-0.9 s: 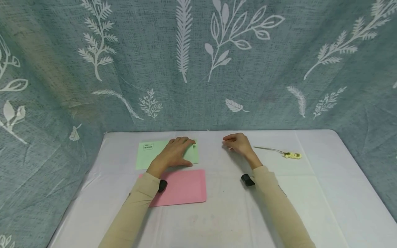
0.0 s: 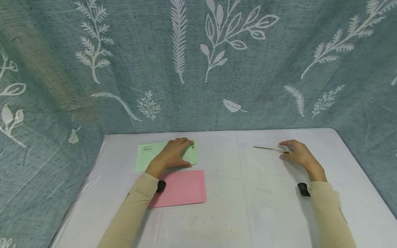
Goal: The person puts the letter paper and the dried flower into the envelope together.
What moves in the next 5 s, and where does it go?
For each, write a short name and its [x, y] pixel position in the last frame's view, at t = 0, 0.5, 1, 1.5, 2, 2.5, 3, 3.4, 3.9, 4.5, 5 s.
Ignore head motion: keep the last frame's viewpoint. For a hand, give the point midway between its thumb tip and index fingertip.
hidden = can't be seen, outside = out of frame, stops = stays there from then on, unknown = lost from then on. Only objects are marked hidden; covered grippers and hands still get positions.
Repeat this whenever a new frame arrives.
yellow dried flower with thin stem: [281, 152] [283, 151] [276, 149] [258, 150] [242, 147] [226, 149] [211, 152] [204, 152] [206, 151] [197, 154] [192, 155]
right hand: [269, 149] [275, 152] [269, 150] [252, 150] [237, 147] [222, 150] [209, 151] [203, 150] [210, 153] [203, 148] [199, 151]

